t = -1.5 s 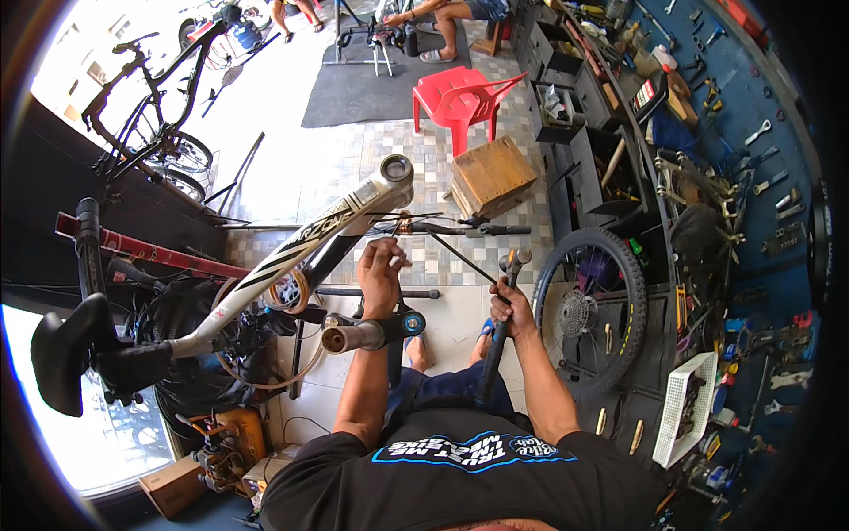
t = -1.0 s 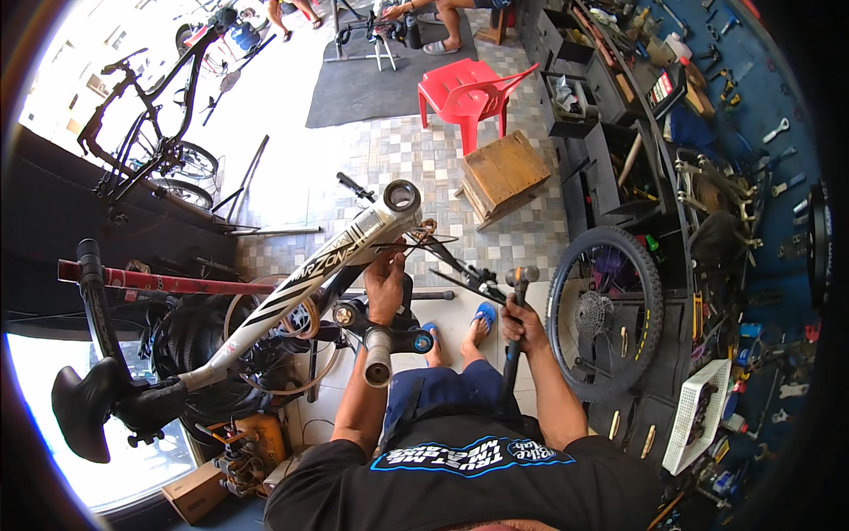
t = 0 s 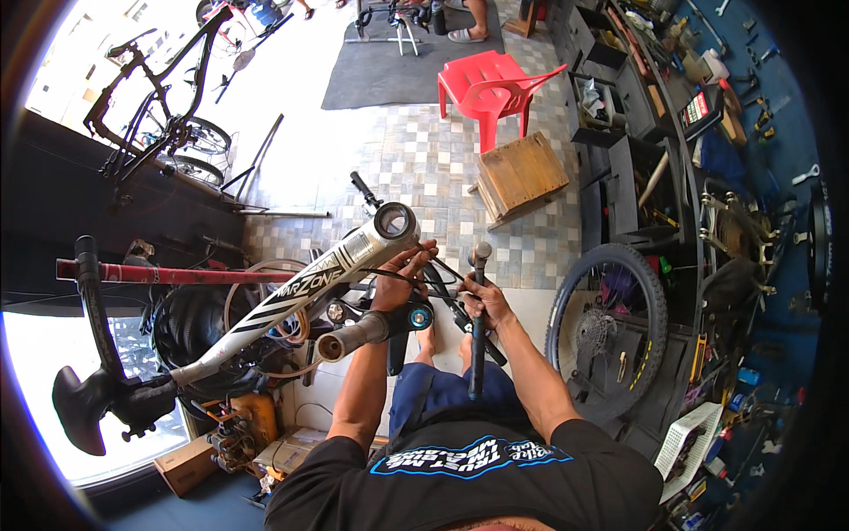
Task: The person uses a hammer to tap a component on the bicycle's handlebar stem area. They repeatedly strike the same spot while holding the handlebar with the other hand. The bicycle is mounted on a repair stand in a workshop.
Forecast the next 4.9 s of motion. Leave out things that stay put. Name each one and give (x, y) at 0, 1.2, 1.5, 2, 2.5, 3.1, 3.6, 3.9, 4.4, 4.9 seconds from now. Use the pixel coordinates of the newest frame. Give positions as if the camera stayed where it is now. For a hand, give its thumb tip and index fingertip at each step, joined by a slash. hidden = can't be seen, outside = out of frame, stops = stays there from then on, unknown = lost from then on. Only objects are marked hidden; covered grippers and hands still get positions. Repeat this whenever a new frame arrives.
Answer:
hammer with black handle: (478, 316) (460, 304) (452, 302) (449, 304) (449, 305) (503, 324) (456, 355) (441, 352) (432, 353) (455, 353)
thin metal rod: (448, 269) (427, 259) (424, 259) hidden hidden hidden hidden hidden hidden (434, 274)
black handlebar with copper stem: (424, 263) (416, 247) (411, 249) (410, 244) (410, 242) (426, 249) (423, 250) (422, 260) stops
left hand: (425, 253)/(432, 245) (412, 246)/(426, 249) (407, 251)/(421, 250) (415, 249)/(425, 242) (416, 254)/(422, 249) (413, 255)/(419, 256) (416, 248)/(420, 249) stops
right hand: (470, 279)/(468, 280) (439, 269)/(438, 272) (427, 272)/(426, 271) (428, 267)/(428, 268) (426, 267)/(423, 267) (490, 279)/(488, 279) (450, 309)/(446, 317) (442, 296)/(436, 307) (439, 296)/(432, 315) (460, 311)/(452, 320)

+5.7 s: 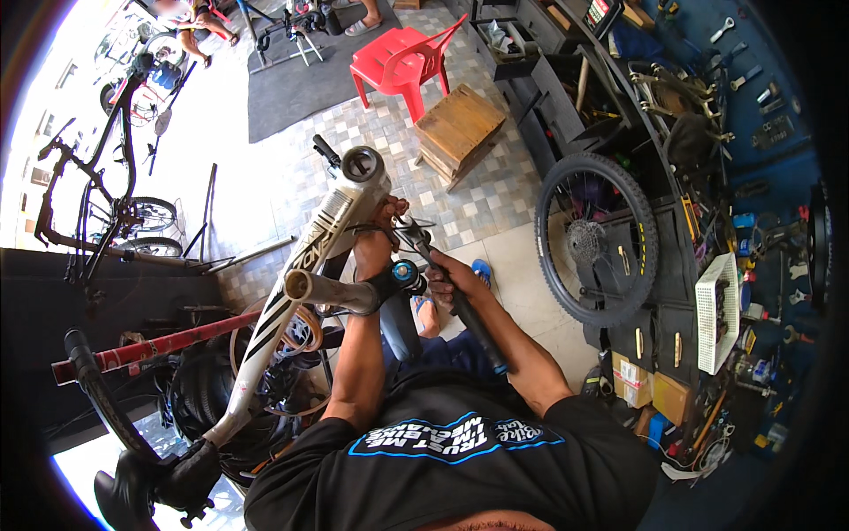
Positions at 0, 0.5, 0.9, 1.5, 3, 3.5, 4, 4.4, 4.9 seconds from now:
hammer with black handle: (456, 300) (465, 303) (480, 309) (475, 306) (491, 310) (547, 294) (547, 227) (470, 182) (438, 184)
thin metal rod: (420, 228) (420, 228) (421, 227) (420, 228) (425, 228) (439, 227) hidden hidden hidden
bicycle suspension fork: (385, 284) (387, 283) (386, 283) (386, 286) (391, 289) (393, 302) (397, 290) (419, 271) (435, 270)
black handlebar with copper stem: (395, 222) (396, 220) (398, 220) (398, 220) (396, 225) (375, 217) (395, 220) (402, 205) (369, 200)
left hand: (391, 202)/(399, 206) (394, 205)/(403, 210) (395, 202)/(404, 207) (394, 204)/(403, 209) (402, 208)/(410, 208) (419, 213)/(427, 211) (408, 221)/(408, 209) (409, 205)/(403, 203) (414, 213)/(399, 207)
right hand: (436, 251)/(444, 275) (443, 259)/(450, 279) (461, 269)/(468, 290) (457, 269)/(462, 288) (473, 272)/(476, 288) (533, 253)/(524, 257) (525, 190)/(523, 194) (422, 167)/(425, 178) (395, 191)/(398, 198)

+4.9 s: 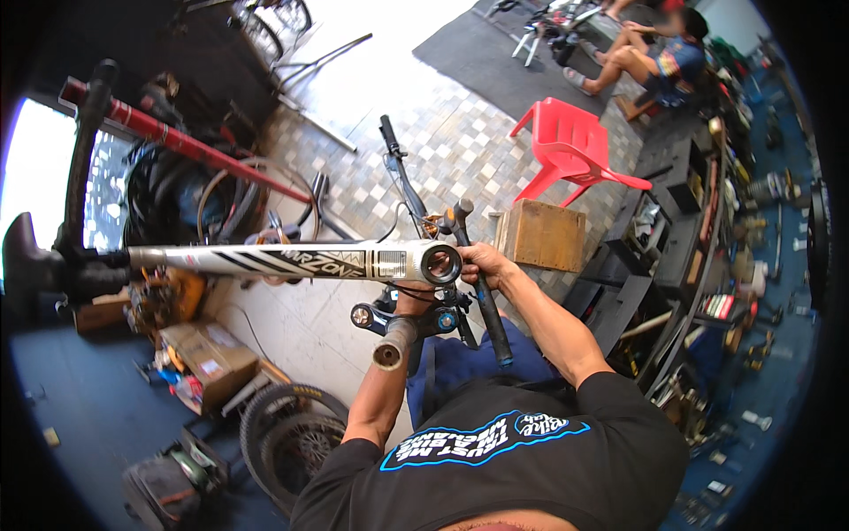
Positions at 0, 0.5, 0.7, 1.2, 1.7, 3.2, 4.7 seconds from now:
hammer with black handle: (480, 281) (468, 238) (451, 229) (446, 234) (443, 229) (452, 211) (452, 214)
thin metal rod: hidden (433, 247) (423, 244) (414, 248) (412, 249) hidden hidden
bicycle suspension fork: (406, 324) (420, 352) (431, 340) (421, 331) (423, 332) (429, 334) (430, 351)
black handlebar with copper stem: (427, 226) (415, 235) (413, 233) (411, 220) (407, 221) (402, 222) (410, 222)
left hand: (442, 275)/(439, 256) (414, 270)/(418, 257) (413, 271)/(411, 248) (402, 247)/(422, 249) (401, 246)/(419, 256) (408, 249)/(422, 263) (404, 253)/(422, 269)
right hand: (450, 248)/(446, 253) (431, 225)/(434, 228) (417, 220)/(419, 224) (408, 233)/(410, 234) (407, 233)/(407, 234) (418, 217)/(412, 227) (427, 218)/(415, 230)

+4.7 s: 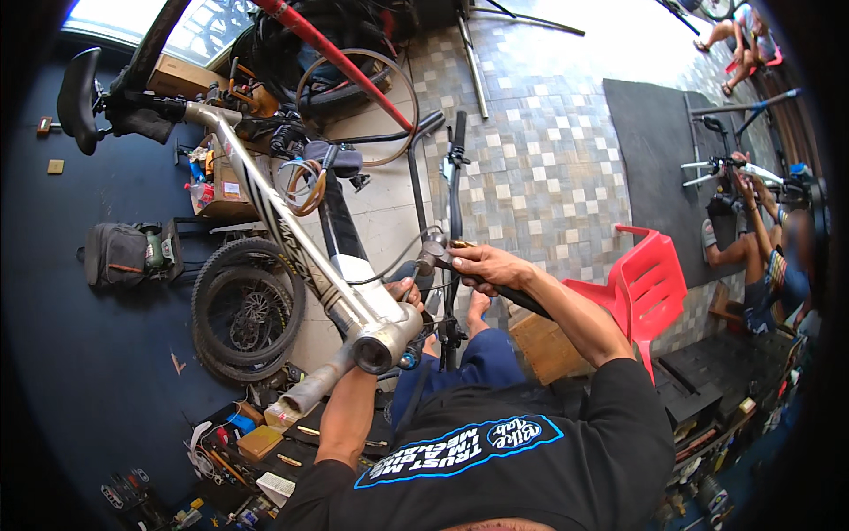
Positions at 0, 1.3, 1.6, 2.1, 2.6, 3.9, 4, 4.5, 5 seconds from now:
hammer with black handle: (480, 275) (480, 283) (482, 282) (498, 283) (529, 347) (413, 406) (406, 404) (299, 356) (304, 373)
thin metal rod: hidden hidden hidden hidden hidden (350, 317) (341, 318) (304, 289) (297, 300)
bicycle suspension fork: (353, 358) (339, 358) (347, 352) (341, 342) (355, 295) (272, 318) (267, 317) (264, 296) (255, 306)
black handlebar with copper stem: (455, 236) (454, 237) (457, 242) (455, 247) (448, 262) stops
left hand: (408, 273)/(409, 297) (406, 278)/(402, 298) (405, 275)/(403, 294) (402, 276)/(401, 293) (400, 244)/(409, 258) (311, 296)/(336, 289) (308, 301)/(327, 304) (298, 331)/(334, 314) (287, 343)/(321, 339)
right hand: (456, 260)/(444, 255) (452, 264)/(439, 257) (454, 259)/(444, 252) (467, 259)/(457, 250) (515, 322)/(514, 306) (395, 399)/(414, 399) (390, 395)/(407, 393) (291, 347)/(307, 346) (302, 352)/(318, 353)

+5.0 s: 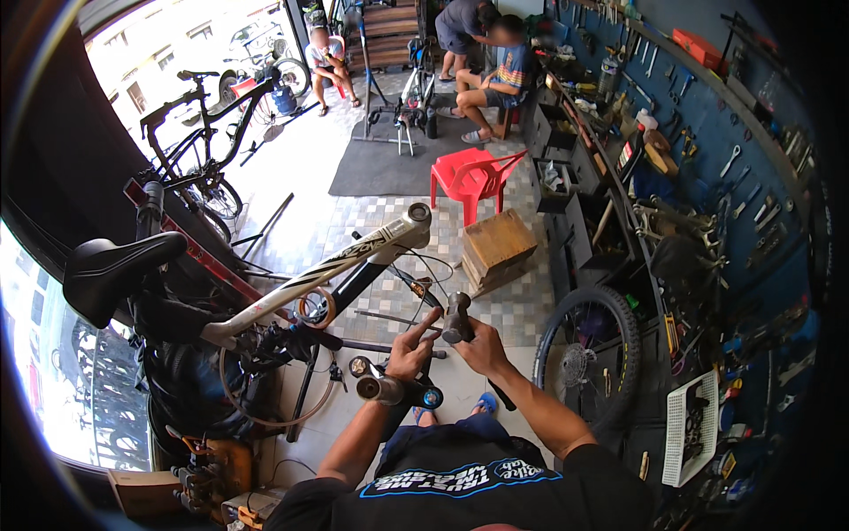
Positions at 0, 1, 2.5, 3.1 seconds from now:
hammer with black handle: (475, 348) (570, 312) (490, 279) (461, 278)
thin metal rod: (395, 319) (511, 269) (444, 267) (437, 268)
bicycle suspension fork: (398, 389) (433, 369) (411, 330) (412, 306)
left hand: (435, 340)/(436, 313) (414, 312)/(437, 305) (409, 282)/(404, 272) (423, 264)/(423, 257)
right hand: (448, 336)/(452, 325) (556, 283)/(552, 289) (466, 265)/(466, 271) (437, 262)/(438, 271)

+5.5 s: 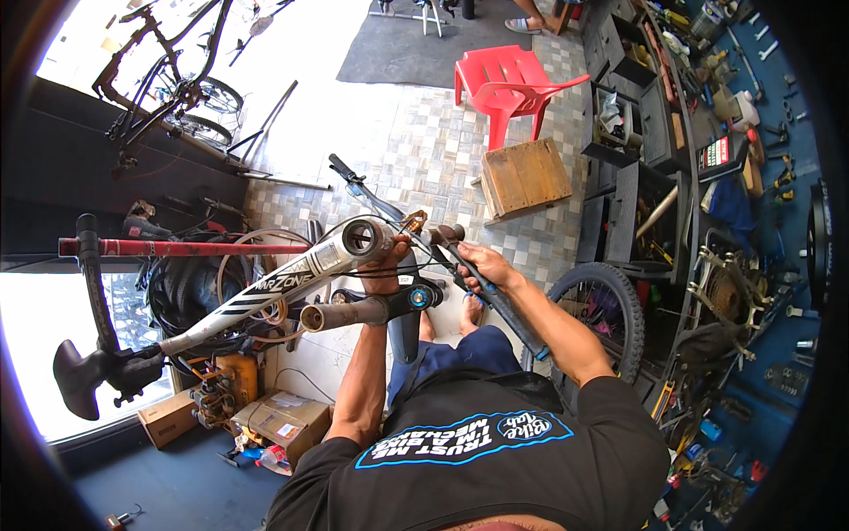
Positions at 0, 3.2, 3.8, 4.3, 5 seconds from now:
hammer with black handle: (488, 289) (481, 301) (486, 282) (460, 275) (453, 275)
right hand: (460, 247)/(450, 247) (454, 258)/(450, 264) (462, 244)/(463, 250) (424, 245)/(424, 247) (423, 238)/(417, 246)

